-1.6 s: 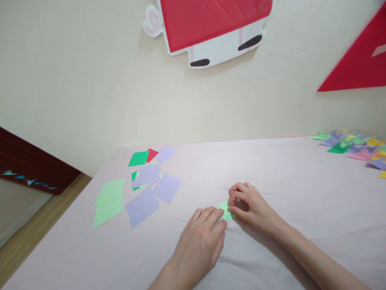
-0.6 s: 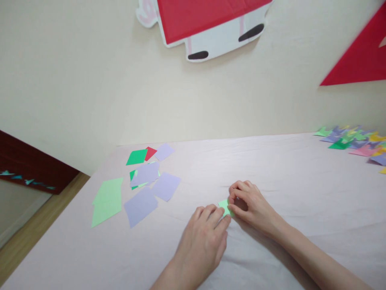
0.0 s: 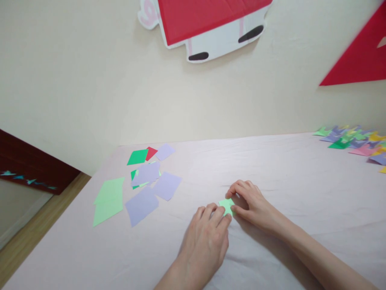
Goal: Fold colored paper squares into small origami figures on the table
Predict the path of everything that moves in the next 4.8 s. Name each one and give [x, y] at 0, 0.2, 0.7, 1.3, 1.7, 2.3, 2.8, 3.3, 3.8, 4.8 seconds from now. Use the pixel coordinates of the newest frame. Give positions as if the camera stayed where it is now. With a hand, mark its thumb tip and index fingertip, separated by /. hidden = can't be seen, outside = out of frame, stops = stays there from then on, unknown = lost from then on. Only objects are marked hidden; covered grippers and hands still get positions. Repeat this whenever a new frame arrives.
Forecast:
small light green folded origami paper: [226, 207] [229, 207] [233, 227] [224, 220] [224, 216] stops
left hand: [224, 231]/[232, 221] [223, 230]/[232, 219] [232, 241]/[231, 215] [229, 229]/[227, 217] [223, 227]/[225, 224] [217, 219]/[221, 225] [214, 216]/[218, 219] [214, 216]/[219, 217] stops
right hand: [237, 205]/[229, 201] [242, 204]/[231, 197] [241, 220]/[237, 221] [237, 217]/[227, 220] [235, 216]/[228, 222] [231, 216]/[231, 223] [229, 212]/[230, 218] [229, 212]/[230, 218] [234, 212]/[230, 216] [237, 212]/[228, 217]

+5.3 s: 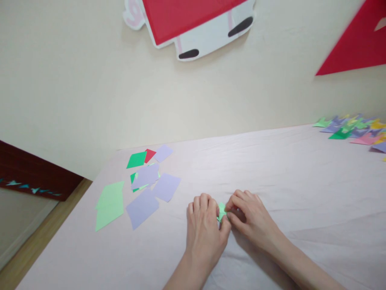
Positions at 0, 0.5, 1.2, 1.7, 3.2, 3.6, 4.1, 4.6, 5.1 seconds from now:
small light green folded origami paper: [221, 212] [222, 214] [224, 218] [226, 211] [227, 206] stops
left hand: [217, 215]/[220, 216] [209, 221]/[219, 210] [213, 215]/[224, 214] [214, 209]/[223, 210] [223, 226]/[230, 221] [223, 226]/[231, 219] [227, 227]/[233, 217] [226, 227]/[233, 215] [225, 226]/[233, 214]
right hand: [232, 212]/[229, 215] [237, 214]/[228, 215] [234, 228]/[223, 217] [230, 216]/[227, 214] [234, 204]/[236, 210] [233, 201]/[234, 206] stops

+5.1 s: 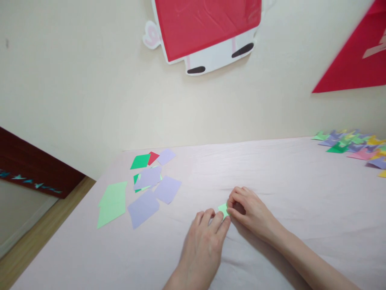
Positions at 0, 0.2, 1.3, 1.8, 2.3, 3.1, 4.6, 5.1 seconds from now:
left hand: [222, 231]/[230, 220] [222, 231]/[230, 219] [215, 235]/[225, 224] [223, 232]/[231, 213] [218, 222]/[228, 216] [217, 211]/[222, 218] [212, 211]/[217, 212] [212, 212]/[217, 211]
right hand: [231, 207]/[231, 210] [233, 210]/[228, 207] [237, 214]/[227, 206] [242, 203]/[235, 203] [235, 214]/[227, 215] [228, 210]/[229, 217] [228, 209]/[228, 213] [231, 209]/[227, 211]

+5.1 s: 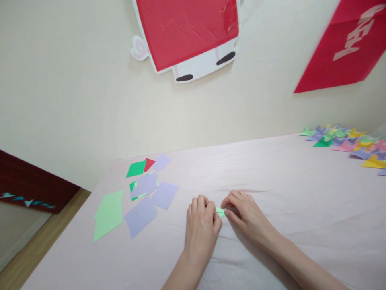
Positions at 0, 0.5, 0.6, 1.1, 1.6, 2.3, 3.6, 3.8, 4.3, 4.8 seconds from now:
small light green folded origami paper: [220, 213] [218, 213] [217, 213] [216, 215] [216, 215] [217, 209] [230, 206] [228, 205] [223, 208] [224, 210]
left hand: [209, 214]/[214, 212] [209, 214]/[214, 212] [210, 214]/[215, 212] [211, 217]/[215, 213] [205, 221]/[214, 213] [212, 206]/[215, 210] [221, 210]/[222, 214] [219, 208]/[220, 212] [213, 206]/[215, 210] [213, 213]/[227, 209]
right hand: [228, 210]/[224, 211] [229, 212]/[220, 213] [229, 212]/[219, 214] [228, 212]/[219, 213] [231, 212]/[220, 214] [221, 206]/[221, 212] [224, 206]/[226, 207] [226, 205]/[228, 208] [228, 202]/[230, 209] [236, 209]/[227, 211]

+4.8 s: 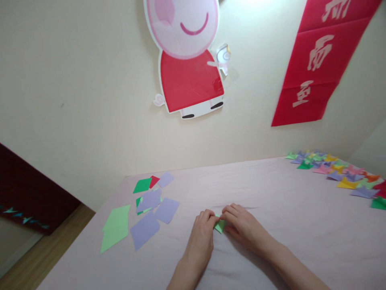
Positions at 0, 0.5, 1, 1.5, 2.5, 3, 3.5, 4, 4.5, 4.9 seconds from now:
small light green folded origami paper: [220, 225] [220, 224] [222, 224] [218, 223] [216, 223] [215, 207] [216, 211] [217, 213] [215, 212] [214, 211]
left hand: [210, 227]/[222, 224] [213, 227]/[222, 229] [214, 220]/[220, 226] [215, 218]/[218, 221] [217, 212]/[216, 217] [216, 205]/[211, 200] [220, 212]/[220, 209] [220, 207]/[220, 210] [217, 206]/[217, 211] [217, 205]/[215, 210]
right hand: [230, 223]/[222, 225] [227, 219]/[225, 226] [229, 216]/[224, 222] [224, 215]/[223, 220] [219, 218]/[219, 218] [220, 205]/[222, 209] [220, 210]/[215, 212] [217, 207]/[214, 209] [218, 203]/[221, 211] [220, 201]/[222, 210]

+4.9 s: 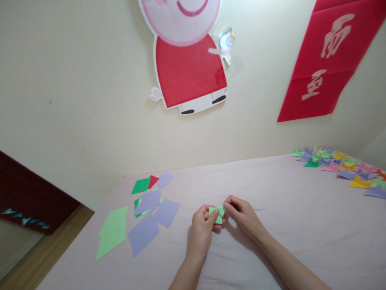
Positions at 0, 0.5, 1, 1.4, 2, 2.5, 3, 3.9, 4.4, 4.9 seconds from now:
small light green folded origami paper: [217, 214] [218, 214] [217, 216] [221, 212] [218, 214] [220, 216] [219, 215] [219, 224] [221, 225] [225, 226]
left hand: [220, 208]/[218, 213] [221, 208]/[219, 211] [222, 210]/[220, 213] [227, 214]/[224, 216] [226, 213]/[224, 214] [224, 214]/[227, 216] [222, 213]/[222, 214] [219, 245]/[225, 236] [213, 227]/[222, 231] [220, 228]/[224, 230]
right hand: [223, 203]/[226, 212] [224, 202]/[227, 211] [220, 206]/[224, 212] [224, 203]/[227, 210] [222, 203]/[227, 211] [223, 205]/[227, 213] [224, 203]/[227, 210] [227, 228]/[223, 233] [231, 225]/[227, 232] [232, 220]/[228, 225]

